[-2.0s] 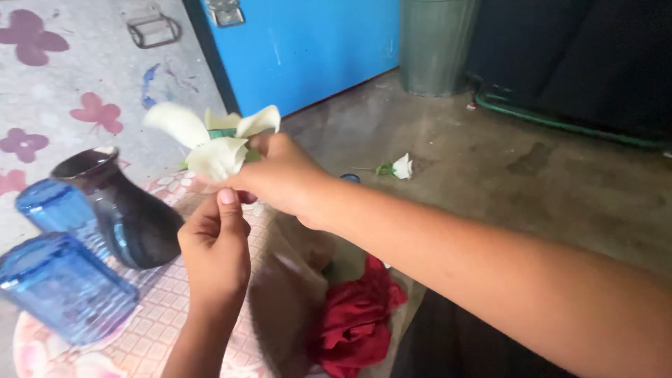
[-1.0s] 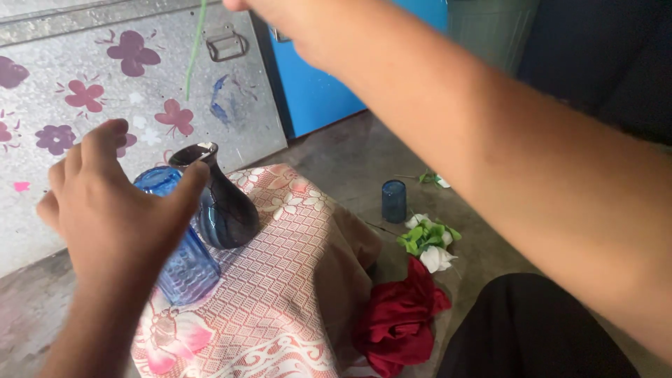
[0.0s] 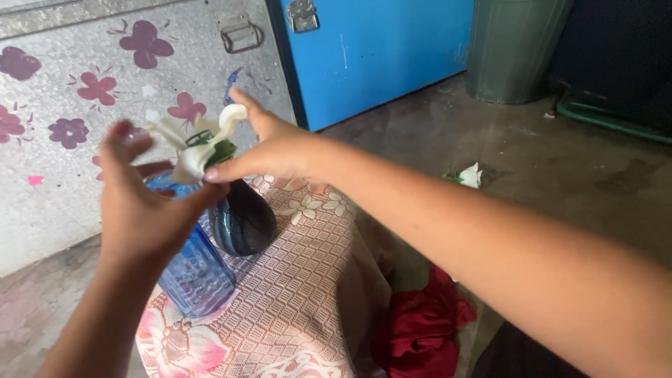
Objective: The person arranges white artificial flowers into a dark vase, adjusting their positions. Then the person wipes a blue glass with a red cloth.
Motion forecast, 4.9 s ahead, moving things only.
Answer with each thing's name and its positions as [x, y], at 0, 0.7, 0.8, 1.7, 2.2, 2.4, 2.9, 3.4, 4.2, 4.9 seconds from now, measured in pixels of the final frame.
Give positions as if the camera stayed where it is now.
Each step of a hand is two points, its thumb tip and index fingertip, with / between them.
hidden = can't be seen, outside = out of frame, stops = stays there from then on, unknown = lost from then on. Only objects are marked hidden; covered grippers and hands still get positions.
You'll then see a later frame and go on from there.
white artificial flower with loose open petals: [200, 145] [172, 162] [172, 162] [172, 162] [172, 162] [172, 162] [172, 162] [172, 162] [172, 162] [199, 163]
white artificial rose with green leaves: [444, 233] [444, 233] [444, 233] [444, 233] [449, 228] [454, 215] [399, 166] [405, 208] [327, 71] [247, 1]
left hand: [222, 187]/[126, 126] [339, 171]/[341, 127] [416, 169]/[420, 128] [468, 216]/[457, 203] [455, 216]/[446, 204] [446, 211]/[436, 197] [432, 169]/[419, 174] [401, 220]/[387, 148] [253, 101]/[223, 94] [179, 168]/[181, 155]
right hand: [214, 183]/[235, 88] [383, 171]/[387, 133] [411, 170]/[410, 140] [479, 288]/[492, 283] [492, 274]/[494, 277] [514, 244]/[513, 245] [469, 270]/[457, 261] [443, 224]/[407, 181] [314, 108]/[313, 106] [217, 34]/[224, 42]

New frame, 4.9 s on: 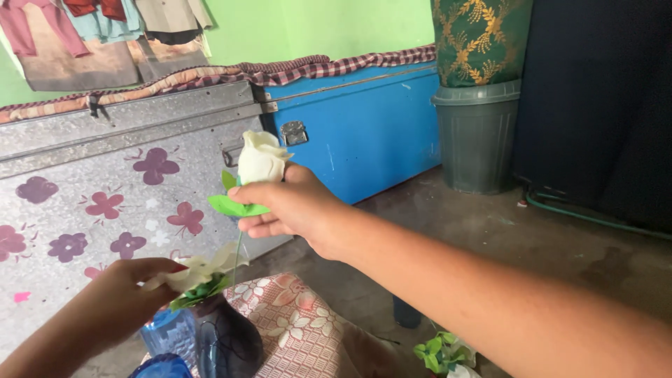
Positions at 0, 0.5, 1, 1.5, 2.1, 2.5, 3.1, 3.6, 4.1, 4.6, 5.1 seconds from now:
white artificial flower with loose open petals: [200, 275] [160, 230] [156, 270] [162, 278] [143, 252] [88, 150] [247, 225] [248, 258] [300, 337] [315, 333] [340, 327]
white artificial rose with green leaves: [260, 166] [230, 154] [194, 254] [195, 261] [190, 265] stops
left hand: [183, 288]/[185, 272] [135, 233]/[134, 235] [150, 259]/[160, 280] [129, 264]/[155, 287] [113, 265]/[124, 263] [48, 170]/[56, 163] [234, 232]/[240, 245] [237, 267]/[249, 273] [297, 349]/[296, 346] [311, 343]/[304, 348] [349, 351]/[307, 323]
right hand: [236, 194]/[238, 190] [197, 181]/[204, 179] [188, 291]/[207, 269] [197, 261]/[196, 229] [198, 228]/[192, 211] [108, 206]/[134, 181] [245, 258]/[245, 235] [277, 292]/[284, 265] [308, 375]/[311, 331] [323, 371]/[315, 317] [345, 357]/[340, 317]

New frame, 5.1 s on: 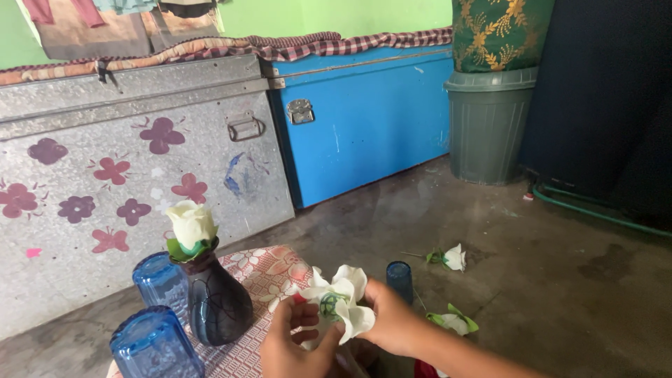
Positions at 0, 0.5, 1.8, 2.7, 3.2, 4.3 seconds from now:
white artificial flower with loose open petals: [336, 302] [344, 319] [374, 282] [377, 287] [388, 297] [384, 287]
white artificial flower with floppy petals: [446, 323] hidden [449, 341] [433, 313] [447, 282] hidden
left hand: [342, 322]/[304, 295] [337, 319]/[332, 310] [364, 281]/[363, 272] [371, 289]/[368, 273] [381, 295]/[374, 281] [374, 286]/[362, 277]
right hand: [338, 328]/[336, 292] [351, 323]/[344, 298] [435, 362]/[452, 346] [440, 288]/[419, 300] [464, 274]/[438, 268] [390, 311]/[391, 293]

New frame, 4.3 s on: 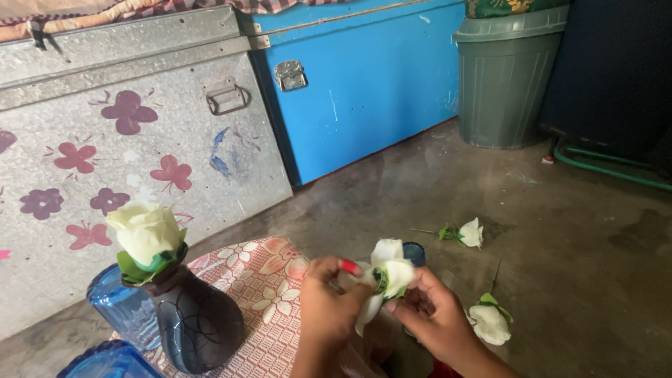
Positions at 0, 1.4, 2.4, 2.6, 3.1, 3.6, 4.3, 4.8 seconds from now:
white artificial flower with loose open petals: [384, 281] [394, 309] [391, 294] [396, 298] [392, 309] [394, 298] [393, 300] [396, 308]
left hand: [372, 283]/[358, 271] [395, 313]/[370, 273] [386, 292]/[381, 283] [393, 301]/[386, 288] [389, 316]/[388, 301] [397, 302]/[396, 288] [395, 305]/[393, 293] [400, 307]/[395, 295]
right hand: [392, 308]/[392, 286] [410, 324]/[389, 300] [406, 310]/[398, 289] [405, 305]/[397, 293] [402, 319]/[402, 312] [410, 305]/[403, 290] [411, 305]/[403, 290] [414, 305]/[407, 294]

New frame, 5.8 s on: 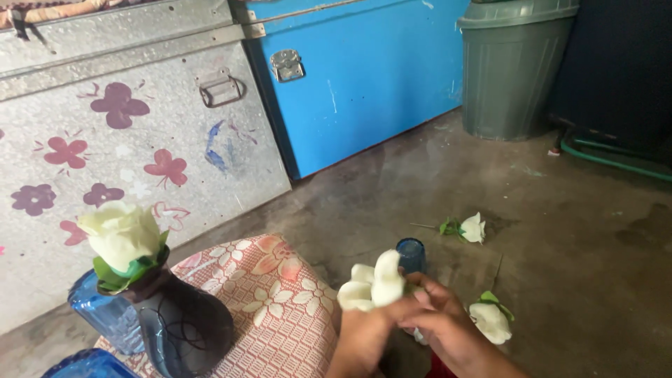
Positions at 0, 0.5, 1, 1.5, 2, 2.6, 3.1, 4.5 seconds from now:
white artificial flower with loose open petals: [376, 286] [380, 291] [378, 271] [342, 257] [251, 226] outside outside [40, 91]
left hand: [418, 297]/[407, 280] [341, 245]/[353, 252] [441, 314]/[384, 301] [374, 280]/[358, 258] [257, 260]/[280, 240] [109, 321]/[97, 255] [150, 316]/[110, 261] [168, 274]/[143, 246]
right hand: [405, 319]/[398, 285] [394, 318]/[386, 294] [394, 312]/[394, 269] [383, 330]/[415, 233] [240, 291]/[259, 225] outside outside outside/[37, 114]

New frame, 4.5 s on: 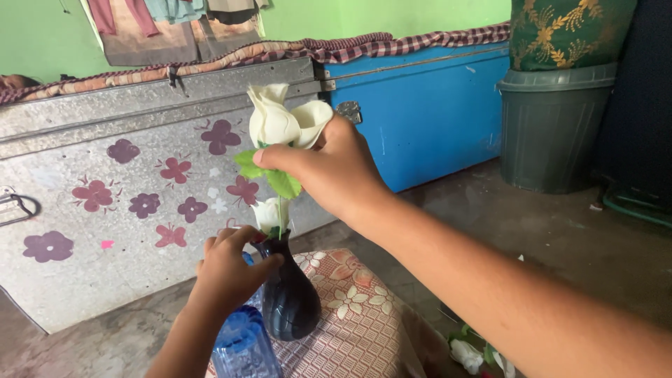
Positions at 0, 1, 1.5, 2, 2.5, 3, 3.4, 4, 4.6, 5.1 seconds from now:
white artificial flower with loose open petals: [284, 128] [243, 237] [317, 113] [297, 159] [337, 103] [267, 215] [278, 227] [281, 221] stops
white artificial rose with green leaves: [271, 216] [271, 216] [271, 216] [279, 230] [262, 200] [234, 208] [247, 214] [233, 217] stops
left hand: [279, 264]/[261, 240] [281, 277]/[260, 236] [289, 274]/[264, 239] [277, 255]/[275, 241] [258, 197]/[271, 206] [235, 201]/[253, 206] [275, 255]/[257, 223] [287, 243]/[249, 219] [277, 244]/[211, 204] [309, 234]/[243, 166]
right hand: [263, 159]/[270, 141] [246, 270]/[252, 237] [299, 127]/[308, 113] [286, 176]/[287, 167] [320, 121]/[322, 115] [269, 238]/[273, 220] [281, 245]/[282, 230] [402, 277]/[405, 263] [504, 349]/[506, 326] outside/[525, 350]

